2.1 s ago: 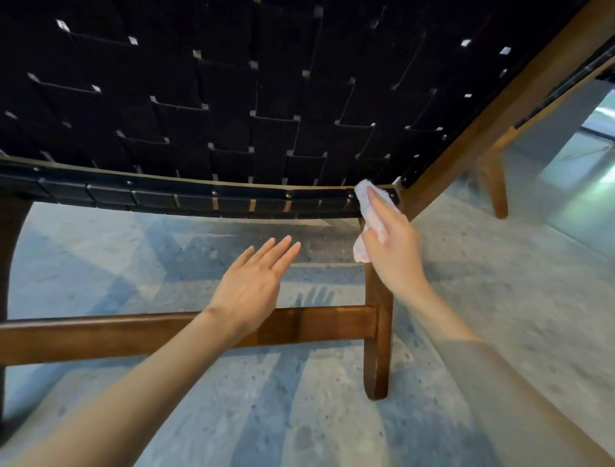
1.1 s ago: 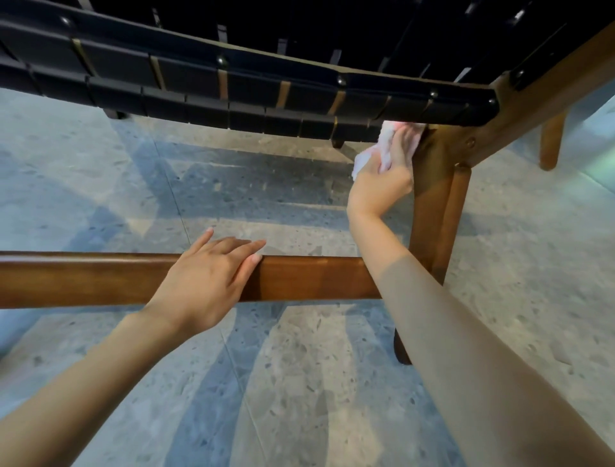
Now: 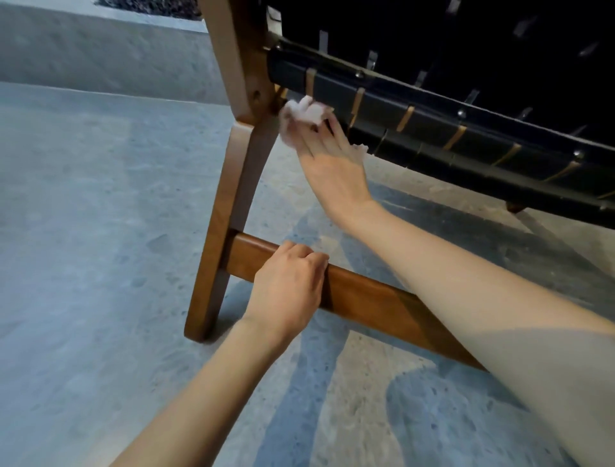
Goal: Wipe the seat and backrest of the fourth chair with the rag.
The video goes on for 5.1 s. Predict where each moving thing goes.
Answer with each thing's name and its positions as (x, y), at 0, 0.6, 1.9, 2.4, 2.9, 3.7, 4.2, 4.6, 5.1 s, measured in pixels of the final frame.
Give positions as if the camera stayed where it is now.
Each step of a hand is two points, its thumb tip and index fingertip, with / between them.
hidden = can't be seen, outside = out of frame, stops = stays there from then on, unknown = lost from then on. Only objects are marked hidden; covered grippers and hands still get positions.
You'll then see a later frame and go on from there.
pink speckled rag: (309, 119) (465, 181) outside outside (532, 283) (238, 132) (270, 158) (244, 206) (332, 263)
left hand: (321, 257)/(324, 260) (395, 275)/(385, 286) (468, 309)/(450, 300) (462, 316)/(453, 296) (375, 273)/(394, 228) (225, 228)/(229, 172) (203, 247)/(219, 186) (204, 252)/(217, 189) (274, 248)/(278, 194)
right hand: (324, 158)/(304, 139) (475, 213)/(458, 177) outside outside (571, 302)/(541, 267) (230, 150)/(257, 123) (262, 171)/(252, 168) (244, 224)/(244, 223) (351, 267)/(342, 257)

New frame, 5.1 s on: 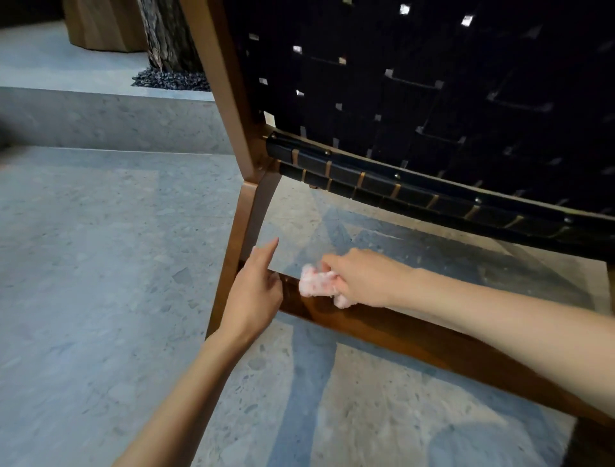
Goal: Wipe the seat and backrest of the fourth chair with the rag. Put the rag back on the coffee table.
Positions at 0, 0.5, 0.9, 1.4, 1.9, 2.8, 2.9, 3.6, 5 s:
pink speckled rag: (320, 284) (416, 271) (400, 284) (394, 191) hidden hidden hidden hidden outside
left hand: (275, 274)/(278, 233) (418, 277)/(404, 268) (375, 300)/(382, 272) (397, 229)/(380, 197) unknown
right hand: (334, 287)/(327, 279) (447, 252)/(455, 241) (431, 272)/(437, 234) (419, 167)/(406, 152) unknown

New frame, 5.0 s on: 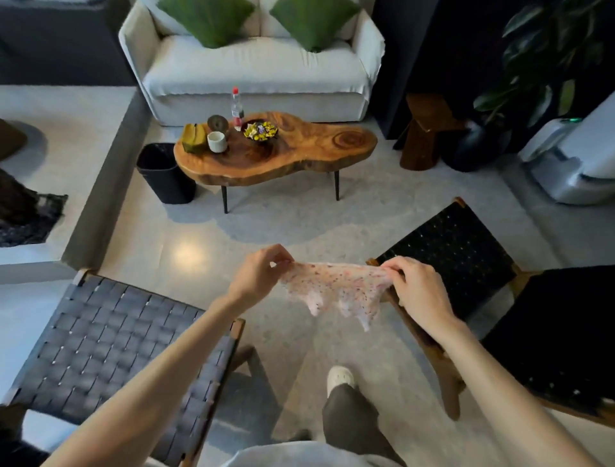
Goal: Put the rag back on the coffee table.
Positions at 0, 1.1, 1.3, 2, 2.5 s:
pink speckled rag: (337, 288) (315, 109) (316, 92) (318, 131) (318, 143)
left hand: (287, 262)/(289, 262) (294, 100)/(294, 100) (295, 83)/(294, 86) (301, 135)/(301, 137) (300, 139)/(301, 141)
right hand: (390, 268)/(383, 269) (342, 104)/(338, 105) (342, 88)/(337, 88) (338, 136)/(334, 137) (335, 138)/(334, 140)

